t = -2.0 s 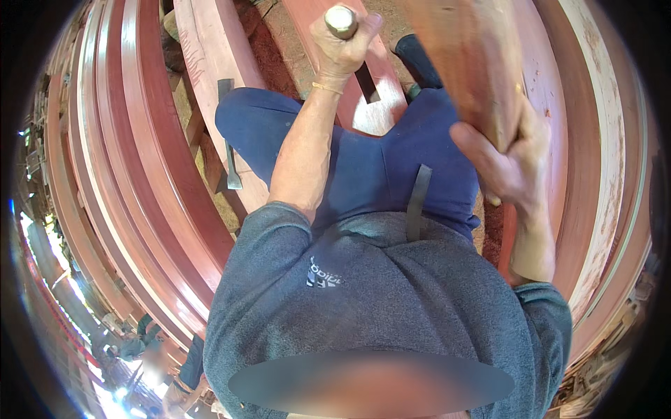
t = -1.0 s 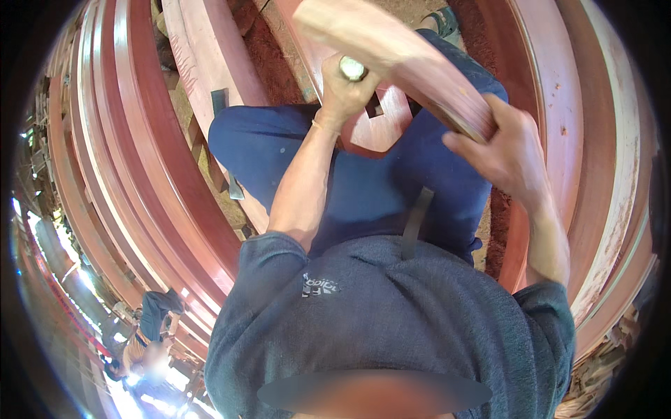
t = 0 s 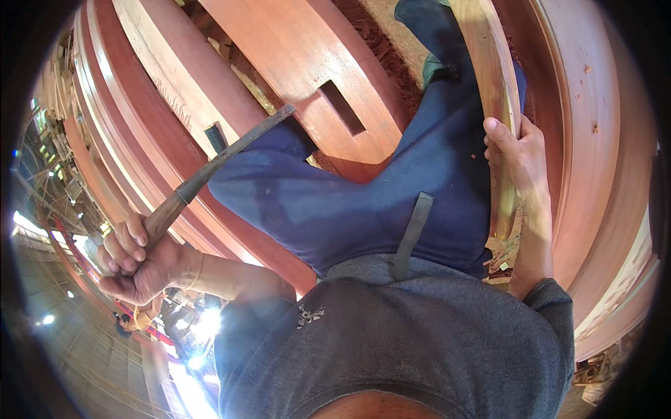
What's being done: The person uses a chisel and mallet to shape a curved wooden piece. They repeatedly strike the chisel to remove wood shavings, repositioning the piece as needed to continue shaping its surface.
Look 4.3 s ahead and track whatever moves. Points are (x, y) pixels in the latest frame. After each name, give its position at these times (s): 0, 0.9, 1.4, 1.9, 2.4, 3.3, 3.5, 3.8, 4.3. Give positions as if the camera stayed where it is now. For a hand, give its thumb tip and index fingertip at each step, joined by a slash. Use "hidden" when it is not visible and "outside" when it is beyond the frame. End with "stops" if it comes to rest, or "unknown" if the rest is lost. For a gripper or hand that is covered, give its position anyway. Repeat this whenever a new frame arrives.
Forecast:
wooden club mallet: (499, 100) (456, 131) (509, 146) (488, 139) (500, 129) (509, 136) (507, 125) stops
narrow chisel with bare wooden handle: (191, 189) (421, 192) (483, 189) (471, 187) (480, 172) (484, 168) (481, 161) stops
left hand: (99, 289)/(115, 271) (435, 277)/(446, 279) (354, 163)/(371, 134) (349, 174)/(350, 147) (353, 175)/(347, 144) (356, 172)/(356, 144) (357, 169)/(358, 147) (363, 167)/(370, 146) (382, 127)/(377, 124)
right hand: (484, 120)/(490, 124) (478, 149)/(413, 150) (515, 182)/(473, 144) (499, 186)/(467, 167) (512, 164)/(475, 153) (521, 159)/(482, 151) (521, 152)/(482, 147) (520, 150)/(484, 147) (514, 148)/(483, 143)

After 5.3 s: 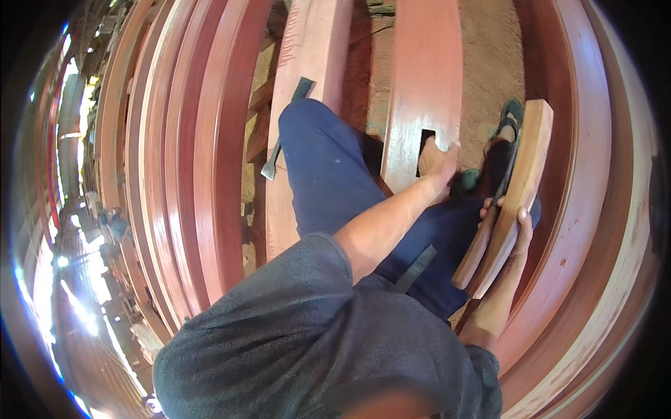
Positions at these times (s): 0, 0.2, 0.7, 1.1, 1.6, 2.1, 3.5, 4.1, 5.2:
wooden club mallet: (522, 194) (523, 193) (505, 103) (542, 179) (536, 200) (533, 202) (533, 206) (540, 206) (581, 229)
narrow chisel with bare wooden handle: (494, 209) (486, 213) (430, 103) (288, 39) (296, 48) (296, 52) (306, 57) stops
wide chisel with black-taped handle: (280, 141) (280, 141) (280, 141) (280, 141) (280, 141) (280, 141) (278, 103) (203, 23) (445, 145)
left hand: (459, 141)/(433, 141) (487, 190)/(475, 169) (428, 102)/(430, 100) (294, 48)/(287, 45) (291, 60)/(284, 56) (285, 63)/(272, 57) (272, 97)/(264, 87) (112, 27)/(137, 4) (453, 162)/(453, 153)
right hand: (523, 210)/(499, 202) (523, 203)/(501, 194) (505, 121)/(470, 106) (532, 194)/(515, 185) (536, 200)/(517, 198) (537, 200)/(517, 197) (535, 203)/(517, 196) (535, 213)/(520, 204) (556, 247)/(577, 189)

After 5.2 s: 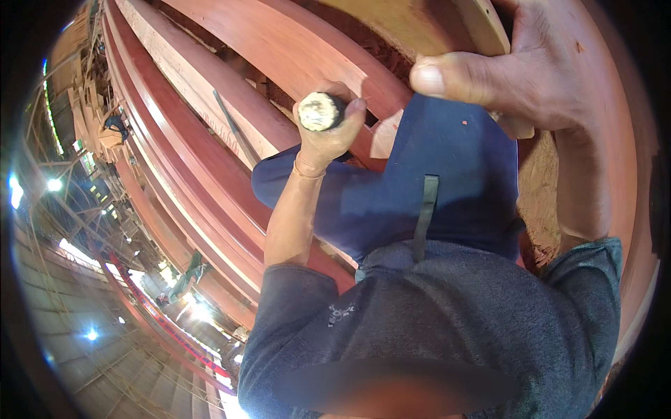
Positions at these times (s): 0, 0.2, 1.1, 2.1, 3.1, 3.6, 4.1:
wooden club mallet: (451, 23) (362, 61) (429, 124) (430, 137) (424, 195) (509, 296) (415, 303)
wide chisel with black-taped handle: (325, 111) (332, 118) hidden (328, 127) (338, 164) (342, 181) hidden
left hand: (360, 102)/(349, 99) (373, 109)/(364, 96) (359, 112)/(354, 100) (366, 112)/(356, 96) (375, 146)/(370, 132) (381, 165)/(372, 154) (378, 211)/(373, 193)
right hand: (427, 112)/(371, 3) (408, 132)/(385, 63) (460, 158)/(463, 117) (458, 171)/(461, 133) (464, 206)/(466, 184) (504, 320)/(512, 278) (440, 302)/(445, 285)

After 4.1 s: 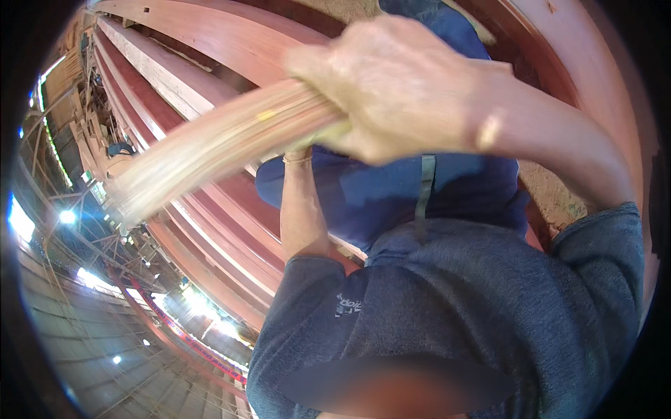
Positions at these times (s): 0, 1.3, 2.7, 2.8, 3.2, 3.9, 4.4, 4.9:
wooden club mallet: (288, 113) outside (271, 10) outside outside outside (226, 53) outside
wide chisel with black-taped handle: hidden (246, 32) (256, 50) (241, 39) (238, 42) (233, 47) (247, 47) (221, 65)
left hand: (303, 100)/(294, 84) (268, 14)/(264, 17) (273, 32)/(270, 23) (258, 21)/(251, 24) (284, 48)/(278, 49) (243, 31)/(234, 37) (269, 47)/(259, 42) (271, 83)/(242, 72)
right hand: (340, 118)/(329, 82) (276, 1)/outside (300, 23)/outside (301, 14)/outside (242, 28)/outside (276, 9)/outside (251, 43)/(245, 11) outside/(302, 4)

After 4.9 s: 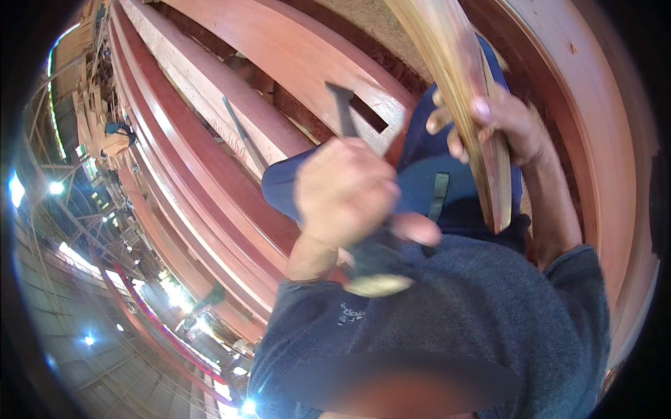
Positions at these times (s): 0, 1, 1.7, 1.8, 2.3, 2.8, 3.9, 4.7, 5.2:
wooden club mallet: (461, 73) (482, 62) (487, 64) (486, 63) (471, 64) (376, 94) (499, 79) (501, 82) (503, 87)
wide chisel with black-taped handle: (354, 168) (484, 145) (482, 132) (482, 131) (471, 144) (397, 177) (278, 95) (273, 110) (250, 136)
left hand: (427, 230)/(386, 193) (355, 153)/(369, 127) (365, 159)/(364, 137) (368, 160)/(366, 136) (365, 155)/(358, 127) (403, 216)/(401, 177) (262, 120)/(273, 99) (194, 164)/(242, 124) (155, 182)/(194, 151)
right hand: (472, 104)/(432, 97) (508, 100)/(460, 78) (508, 86)/(474, 93) (508, 85)/(475, 94) (503, 93)/(454, 98) (405, 107)/(369, 131) (508, 105)/(477, 98) (514, 112)/(479, 99) (512, 115)/(479, 103)

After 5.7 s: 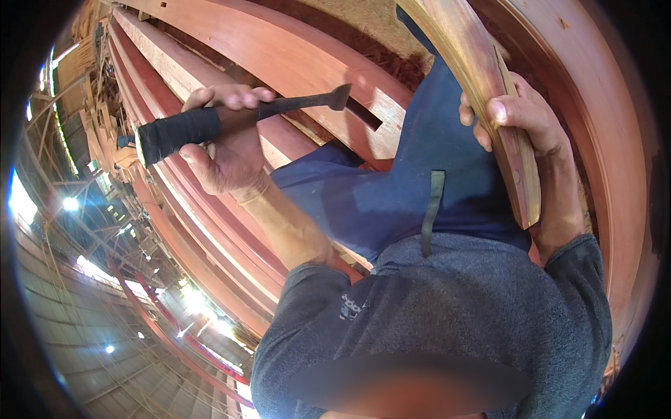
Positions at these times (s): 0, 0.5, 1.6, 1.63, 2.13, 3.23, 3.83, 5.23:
wooden club mallet: (480, 71) (483, 71) (381, 79) (382, 75) (352, 62) (475, 75) (473, 66) (468, 63)
wide chisel with black-taped handle: (252, 112) (294, 84) hidden hidden (317, 88) (195, 210) hidden hidden
left hand: (175, 169)/(206, 88) (307, 71)/(292, 67) (353, 70)/(349, 58) (354, 70)/(349, 57) (346, 82)/(339, 69) (160, 180)/(173, 181) (277, 176)/(282, 172) (362, 152)/(366, 127)
right hand: (492, 104)/(458, 87) (495, 97)/(470, 97) (387, 116)/(384, 62) (394, 109)/(392, 61) (381, 103)/(393, 72) (471, 102)/(483, 84) (462, 87)/(474, 84) (463, 86)/(474, 84)

